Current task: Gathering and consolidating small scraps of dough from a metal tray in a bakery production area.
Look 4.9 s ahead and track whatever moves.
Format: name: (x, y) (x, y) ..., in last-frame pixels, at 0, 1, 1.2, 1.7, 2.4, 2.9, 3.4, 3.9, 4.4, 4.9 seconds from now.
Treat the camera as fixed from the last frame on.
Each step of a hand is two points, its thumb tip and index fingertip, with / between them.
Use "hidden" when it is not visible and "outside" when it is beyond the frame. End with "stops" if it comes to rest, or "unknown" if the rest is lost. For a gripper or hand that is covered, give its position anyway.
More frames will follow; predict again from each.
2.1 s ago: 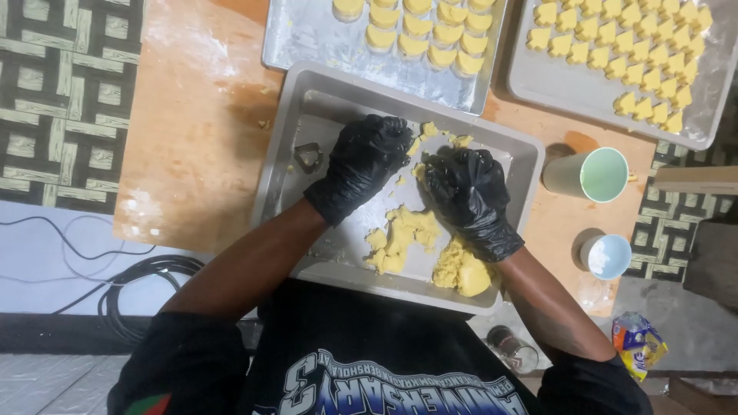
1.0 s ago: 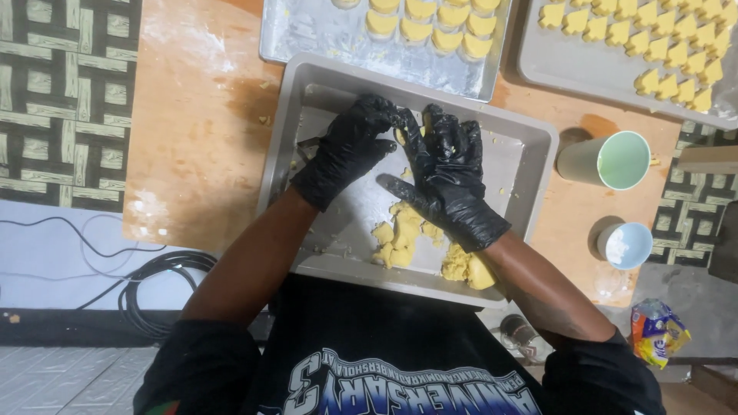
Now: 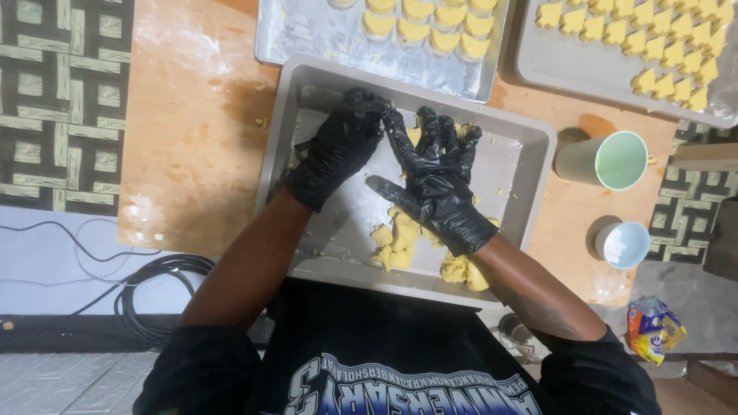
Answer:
small ragged dough scrap: (415, 135) (415, 135) (415, 135) (415, 135) (415, 135) (415, 135) (415, 135) (415, 135) (414, 166) (421, 160)
left hand: (384, 136)/(385, 111) (390, 134)/(388, 102) (400, 132)/(392, 109) (396, 129)/(392, 112) (390, 124)/(383, 100) (393, 123)/(387, 103) (385, 141)/(387, 114) (378, 114)/(377, 105) (385, 140)/(382, 111) (405, 169)/(394, 119)
right hand: (366, 187)/(388, 116) (378, 184)/(399, 114) (382, 189)/(400, 120) (389, 178)/(406, 114) (387, 177)/(411, 111) (372, 190)/(399, 115) (372, 179)/(391, 113) (370, 178)/(382, 120) (402, 176)/(409, 157) (412, 148)/(417, 123)

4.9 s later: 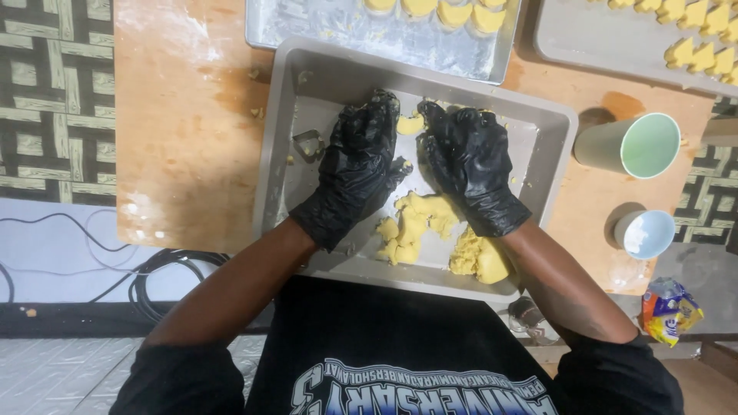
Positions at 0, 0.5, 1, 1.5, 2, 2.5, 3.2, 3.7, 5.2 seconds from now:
small ragged dough scrap: (428, 161) (433, 154) (436, 155) (434, 154) (445, 161) (438, 160) (437, 158) (444, 163) (445, 178)
left hand: (411, 163)/(398, 110) (407, 142)/(398, 105) (415, 168)/(409, 119) (432, 165)/(428, 115) (424, 175)/(443, 126) (413, 146)/(400, 96) (406, 141)/(412, 110) (426, 134)/(428, 106) (399, 150)/(401, 119)
right hand: (418, 145)/(423, 118) (432, 123)/(431, 120) (438, 131)/(436, 124) (436, 129)/(436, 122) (445, 131)/(445, 117) (444, 131)/(442, 119) (443, 133)/(438, 129) (444, 137)/(438, 129) (453, 130)/(449, 126)

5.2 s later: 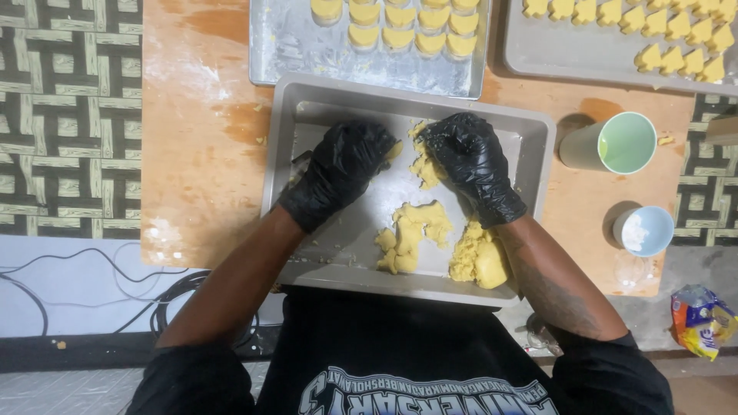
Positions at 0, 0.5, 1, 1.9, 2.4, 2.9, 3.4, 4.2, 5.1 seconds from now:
crescent-shaped dough cookie: (394, 150) (402, 156) (402, 153) (400, 159) (404, 167) (403, 165) (391, 174) (398, 172) (402, 175)
left hand: (388, 164)/(388, 136) (386, 143)/(400, 145) (378, 138)/(379, 162) (410, 168)/(404, 137) (417, 174)/(415, 152) (412, 162)/(410, 148) (412, 169)/(411, 154) stops
right hand: (427, 138)/(423, 135) (385, 158)/(387, 128) (404, 146)/(405, 136) (412, 164)/(414, 143) (385, 166)/(395, 130) (373, 172)/(383, 143) (378, 165)/(382, 142) (406, 164)/(404, 153) (414, 170)/(406, 156)

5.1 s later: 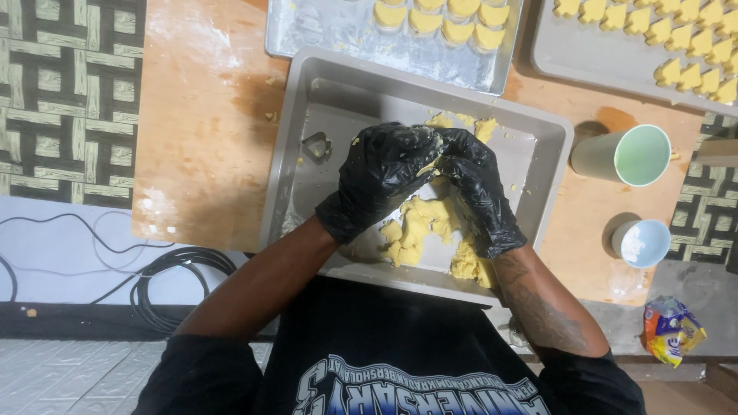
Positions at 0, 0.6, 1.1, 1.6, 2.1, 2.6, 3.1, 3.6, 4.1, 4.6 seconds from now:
crescent-shaped dough cookie: (427, 168) (424, 172) (424, 165) (424, 158) (426, 147) (422, 145) (430, 165) (432, 163) (421, 140) (410, 122)
left hand: (430, 164)/(433, 147) (436, 166)/(430, 149) (437, 167)/(431, 148) (406, 164)/(418, 152) (422, 155)/(429, 122) (421, 156)/(422, 126) (433, 175)/(430, 146) (425, 157)/(430, 137) (413, 150)/(415, 127) (414, 130)/(410, 109)
right hand: (436, 164)/(428, 149) (430, 163)/(423, 147) (423, 160)/(417, 143) (442, 145)/(426, 129) (468, 138)/(449, 119) (462, 128)/(443, 116) (456, 126)/(448, 122) (470, 131)/(459, 129) (457, 134)/(440, 126) (466, 145)/(442, 128)

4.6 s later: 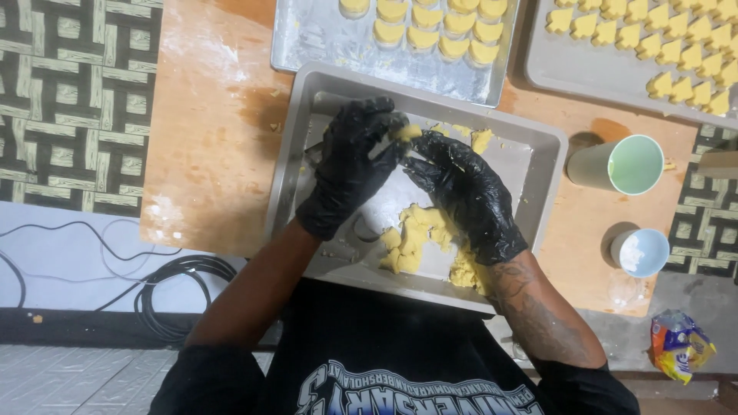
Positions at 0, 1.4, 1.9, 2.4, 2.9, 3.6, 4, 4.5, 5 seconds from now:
crescent-shaped dough cookie: (407, 133) (316, 9) outside outside stops
left hand: (411, 139)/(407, 119) (363, 52)/(329, 31) (363, 39)/(327, 19) (366, 31)/(330, 2) (360, 30)/(326, 3) (361, 36)/outside (357, 33)/(333, 3) (387, 88)/(375, 72) (374, 246)/(380, 214)
right hand: (460, 154)/(438, 138) (460, 170)/(429, 149) (463, 170)/(430, 148) (458, 166)/(427, 149) (465, 177)/(430, 151) (461, 171)/(428, 150) (467, 163)/(429, 147) (512, 134)/(479, 105) (428, 194)/(444, 135)

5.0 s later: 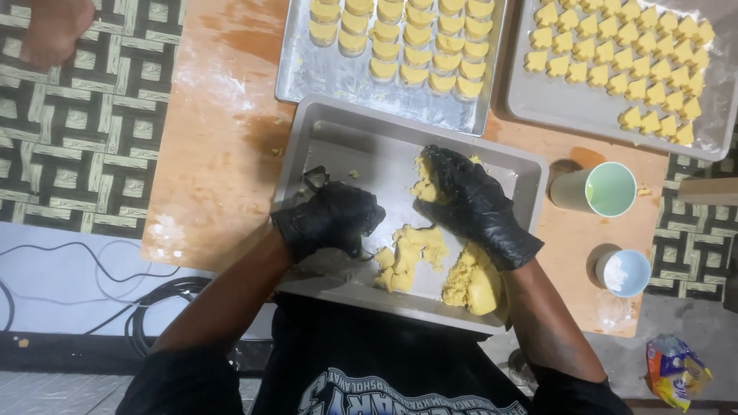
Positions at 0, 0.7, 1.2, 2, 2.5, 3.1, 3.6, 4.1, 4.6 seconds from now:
metal crescent cookie cutter: (363, 250) (392, 147) stops
small ragged dough scrap: (426, 184) (423, 192) (449, 179) (424, 184) stops
large arch-shaped dough scrap: (407, 252) (407, 252) (407, 252) (407, 252) (407, 252) (392, 238) (443, 185) stops
left hand: (368, 263)/(373, 231) (382, 152)/(382, 140) (386, 146)/(380, 125) (382, 148)/(383, 139) (379, 151)/(381, 144) (382, 153)/(382, 142) (380, 154)/(381, 146) (376, 136)/(374, 145) (374, 139)/(375, 147)
right hand: (418, 211)/(432, 157) (425, 201)/(424, 179) (461, 160)/(449, 160) (468, 174)/(462, 170) (409, 224)/(402, 195) (402, 245)/(388, 213) (495, 201)/(496, 159) (595, 178)/(604, 199) (561, 176)/(595, 198)

